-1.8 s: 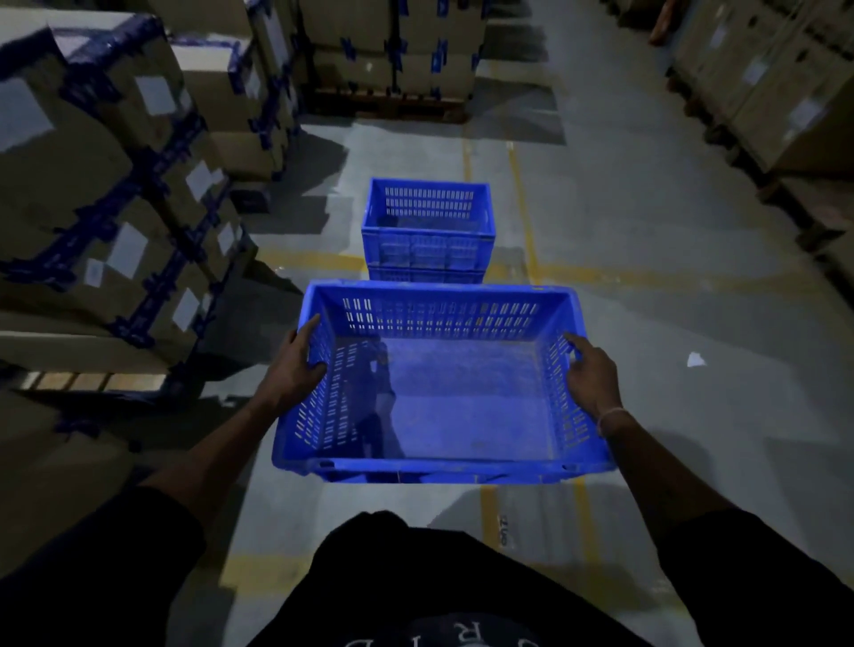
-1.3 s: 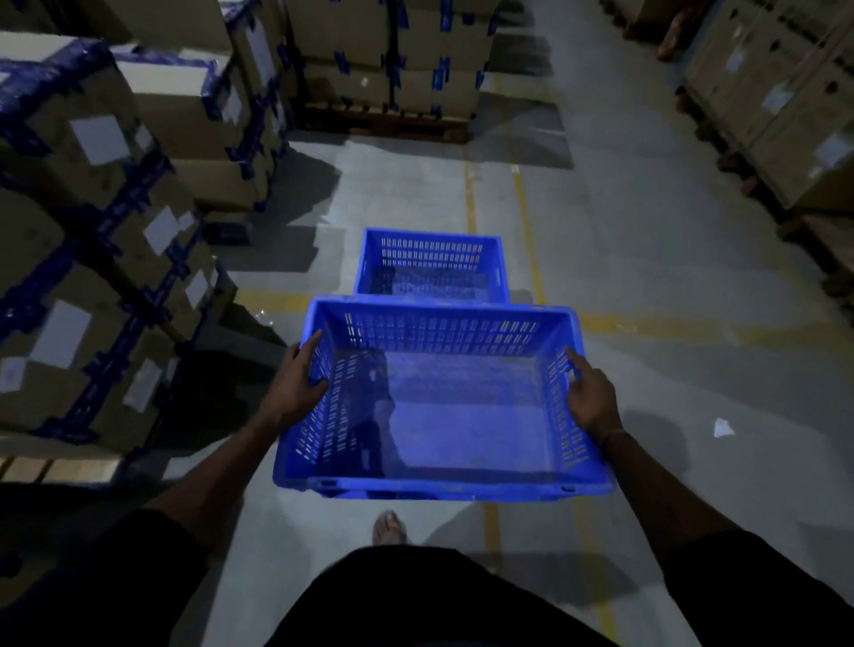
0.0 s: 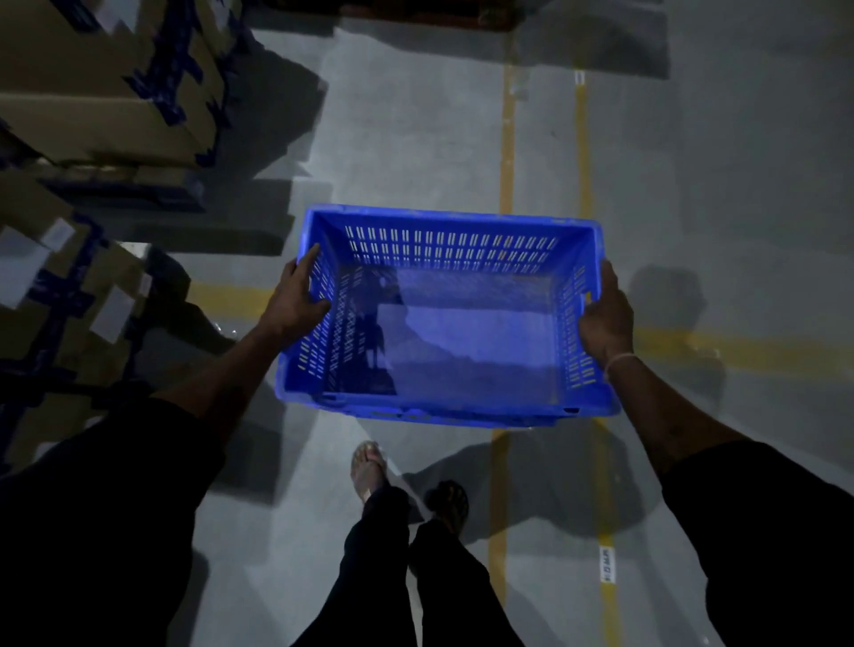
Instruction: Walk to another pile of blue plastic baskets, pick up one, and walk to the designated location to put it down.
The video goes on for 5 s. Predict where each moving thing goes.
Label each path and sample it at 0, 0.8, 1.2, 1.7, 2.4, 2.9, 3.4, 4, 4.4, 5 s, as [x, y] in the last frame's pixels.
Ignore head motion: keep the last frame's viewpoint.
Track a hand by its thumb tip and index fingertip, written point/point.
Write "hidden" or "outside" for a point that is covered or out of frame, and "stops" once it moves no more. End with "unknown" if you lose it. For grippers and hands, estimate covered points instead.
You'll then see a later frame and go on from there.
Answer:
left hand: [325, 303]/[315, 246] [324, 306]/[308, 242] [329, 339]/[316, 266] [336, 334]/[309, 258] [287, 474]/[215, 406] outside outside outside unknown
right hand: [585, 301]/[606, 262] [579, 317]/[600, 274] [552, 351]/[591, 296] [545, 350]/[587, 295] [402, 397]/[431, 324] [215, 573]/[214, 459] outside outside outside unknown

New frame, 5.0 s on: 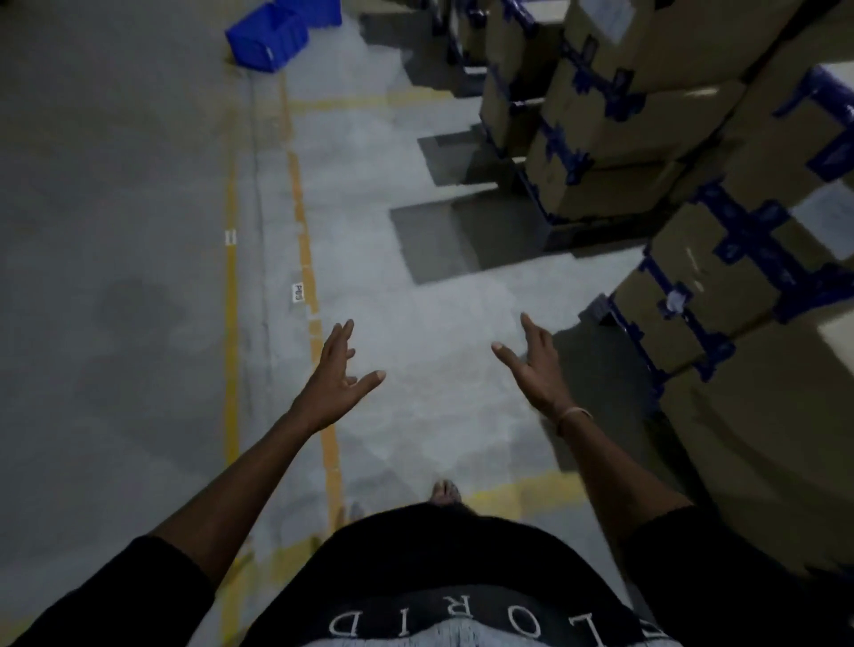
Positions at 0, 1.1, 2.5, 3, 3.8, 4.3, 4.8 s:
left hand: [382, 372]/[350, 320] [267, 97]/[243, 74] outside outside outside outside outside
right hand: [497, 344]/[522, 316] [336, 76]/[357, 71] outside outside outside outside outside

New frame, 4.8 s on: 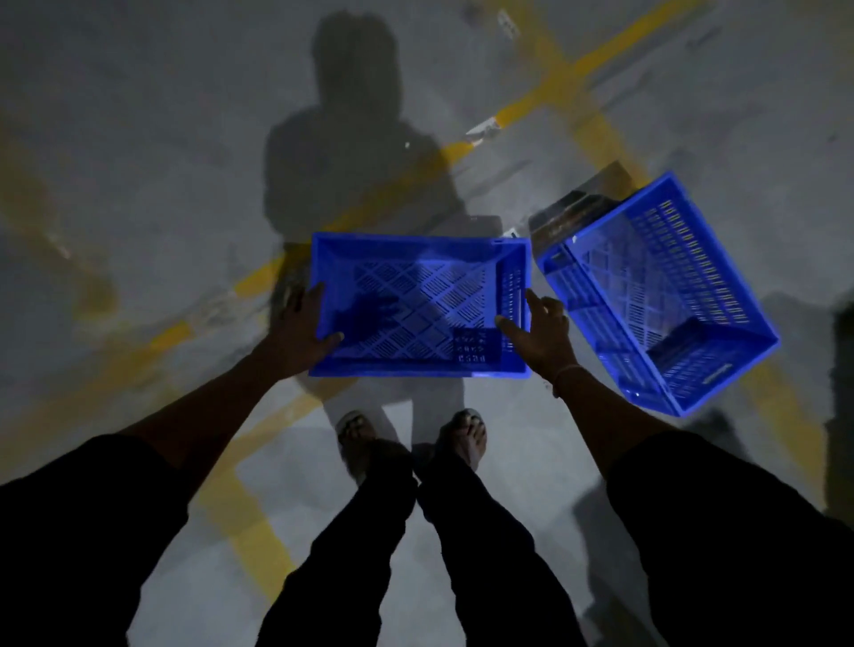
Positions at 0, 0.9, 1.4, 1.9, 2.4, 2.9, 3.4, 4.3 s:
blue plastic basket with lattice bottom: [419, 306] [424, 300] [403, 274] [295, 393] outside outside outside outside
left hand: [350, 326]/[321, 279] [335, 296]/[311, 258] [127, 312]/[106, 208] outside outside outside unknown
right hand: [500, 319]/[532, 293] [524, 307]/[541, 266] [665, 256]/[659, 169] outside [412, 312]/[199, 167] outside unknown

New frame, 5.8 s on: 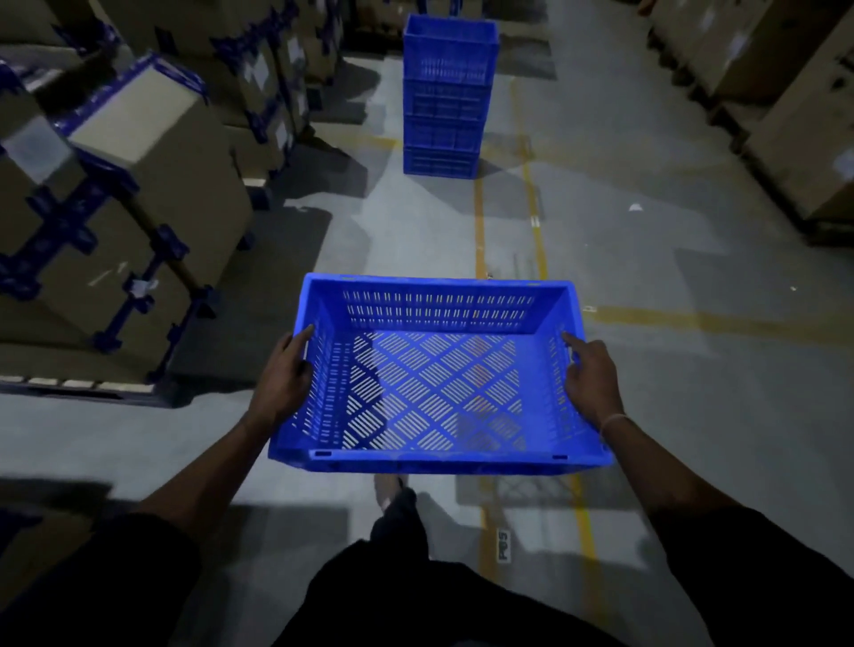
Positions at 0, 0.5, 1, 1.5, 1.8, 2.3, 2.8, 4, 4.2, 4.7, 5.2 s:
blue plastic basket with lattice bottom: [439, 376] [428, 199] [450, 100] [454, 46] [448, 17] outside outside stops
left hand: [310, 363]/[313, 325] [329, 209]/[335, 182] [373, 115]/[377, 90] [386, 64]/[389, 47] [386, 34]/[392, 19] outside outside outside outside outside outside
right hand: [578, 370]/[569, 339] [537, 223]/[531, 201] [530, 134]/[526, 117] [522, 71]/[519, 58] [512, 44]/[511, 32] [509, 4]/outside outside outside outside outside outside

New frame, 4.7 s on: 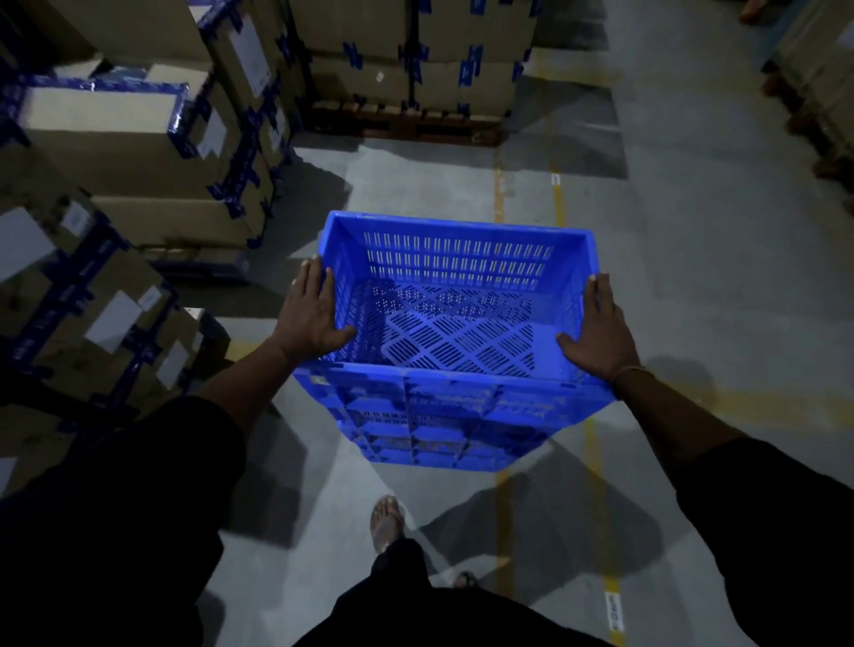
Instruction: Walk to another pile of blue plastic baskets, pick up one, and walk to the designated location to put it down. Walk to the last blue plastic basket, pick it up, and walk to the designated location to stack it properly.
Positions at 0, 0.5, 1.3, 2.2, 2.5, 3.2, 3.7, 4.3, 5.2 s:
left hand: [365, 324]/[329, 279] [416, 347]/[383, 283] [573, 417]/[593, 355] outside outside unknown
right hand: [555, 335]/[591, 279] [569, 348]/[615, 306] [672, 512]/[742, 519] outside unknown

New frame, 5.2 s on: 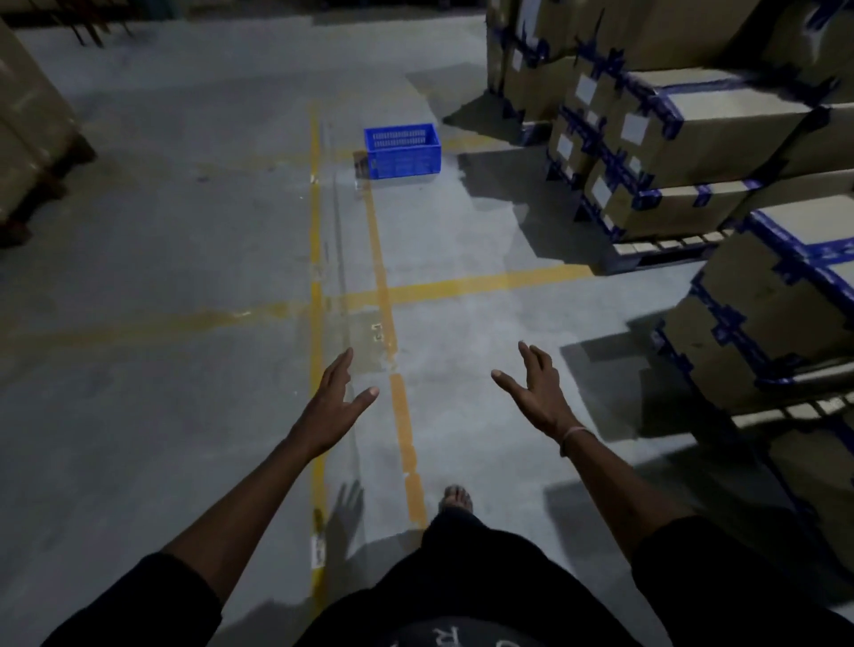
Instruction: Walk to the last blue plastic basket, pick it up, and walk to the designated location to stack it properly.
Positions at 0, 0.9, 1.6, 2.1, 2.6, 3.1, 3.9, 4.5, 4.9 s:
blue plastic basket with lattice bottom: [403, 151] [403, 151] [403, 151] [403, 151] [403, 151] [403, 151] [404, 149] [404, 88] [412, 42]
left hand: [376, 387]/[351, 348] [373, 161]/[359, 145] [375, 76]/[362, 67] [381, 53]/[369, 49] [379, 39]/[375, 30] [382, 83]/[376, 79] [376, 141]/[369, 139] [364, 77]/[365, 71] [370, 24]/[374, 15]
right hand: [497, 372]/[521, 345] [446, 151]/[464, 145] [429, 70]/[444, 70] [428, 45]/[441, 46] [421, 36]/[433, 41] [421, 79]/[430, 82] [424, 133]/[433, 131] [439, 74]/[441, 70] [447, 31]/[452, 25]

